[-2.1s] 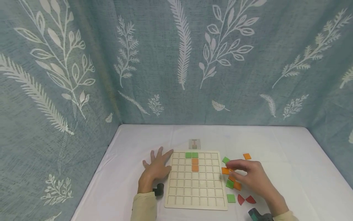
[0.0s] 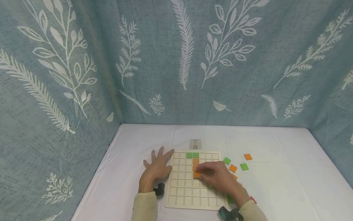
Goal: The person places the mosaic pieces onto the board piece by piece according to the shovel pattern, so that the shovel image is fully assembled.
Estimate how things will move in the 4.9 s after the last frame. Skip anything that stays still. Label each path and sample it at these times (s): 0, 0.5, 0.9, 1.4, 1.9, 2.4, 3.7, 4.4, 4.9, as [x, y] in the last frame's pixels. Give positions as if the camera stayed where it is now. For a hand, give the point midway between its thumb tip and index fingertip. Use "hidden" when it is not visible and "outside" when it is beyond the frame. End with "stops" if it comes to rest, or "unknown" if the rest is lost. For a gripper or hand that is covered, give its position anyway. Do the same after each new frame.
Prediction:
green square tile: [244, 166] [244, 166] [244, 166] [244, 166] [244, 166] [244, 166] [244, 166] [243, 165] [233, 167]
right hand: [190, 171] [189, 172] [189, 172] [192, 170] [208, 165] [227, 163] [235, 163] [235, 162] [226, 164]

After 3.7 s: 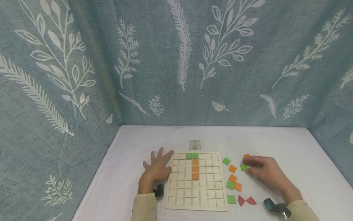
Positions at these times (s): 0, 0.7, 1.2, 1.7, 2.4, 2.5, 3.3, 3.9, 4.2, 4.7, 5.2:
green square tile: [244, 167] [243, 166] [233, 167] [220, 174] [206, 184] [204, 185] [190, 190] [189, 192] stops
right hand: [235, 164] [235, 163] [225, 165] [213, 171] [200, 181] [198, 181] [183, 186] [181, 188] [180, 189] [184, 185] [204, 170]

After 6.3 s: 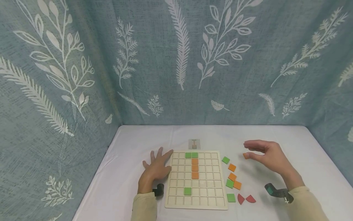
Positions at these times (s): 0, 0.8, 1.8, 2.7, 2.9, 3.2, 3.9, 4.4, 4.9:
orange square tile: [246, 156] [246, 156] [247, 156] [238, 162] [233, 164] [225, 170] [206, 177] [198, 181] [197, 183]
right hand: [235, 149] [237, 151] [239, 153] [231, 159] [227, 162] [218, 167] [200, 174] [192, 178] [190, 179]

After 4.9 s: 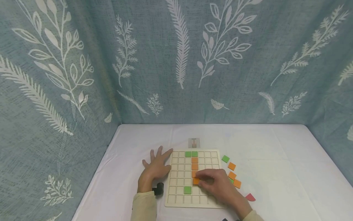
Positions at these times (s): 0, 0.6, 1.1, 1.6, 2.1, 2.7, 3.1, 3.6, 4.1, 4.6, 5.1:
orange square tile: [232, 166] [232, 166] [232, 166] [232, 166] [232, 166] [232, 166] [232, 166] [232, 165] [232, 164] [231, 163] [221, 166]
right hand: [189, 178] [188, 178] [190, 177] [210, 164] [223, 159] [225, 161] [225, 162] [225, 161] [224, 161] [224, 160] [215, 164]

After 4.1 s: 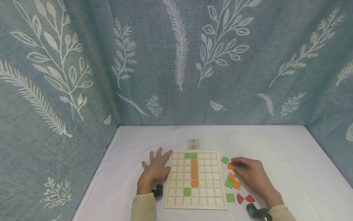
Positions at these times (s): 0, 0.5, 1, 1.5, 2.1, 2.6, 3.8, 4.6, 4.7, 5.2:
orange square tile: [231, 166] [230, 165] [220, 168] [208, 171] [196, 175] [190, 181] [187, 182] stops
right hand: [223, 163] [223, 162] [214, 165] [203, 168] [191, 172] [182, 177] [196, 163] [219, 154] stops

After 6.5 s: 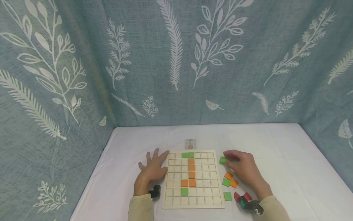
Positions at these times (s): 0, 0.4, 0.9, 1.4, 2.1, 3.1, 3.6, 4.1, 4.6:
green square tile: [223, 160] [221, 171] [207, 189] [195, 199] [192, 200] stops
right hand: [216, 157] [214, 168] [200, 186] [188, 195] [186, 195] [215, 171] [219, 171] [220, 168] [223, 166]

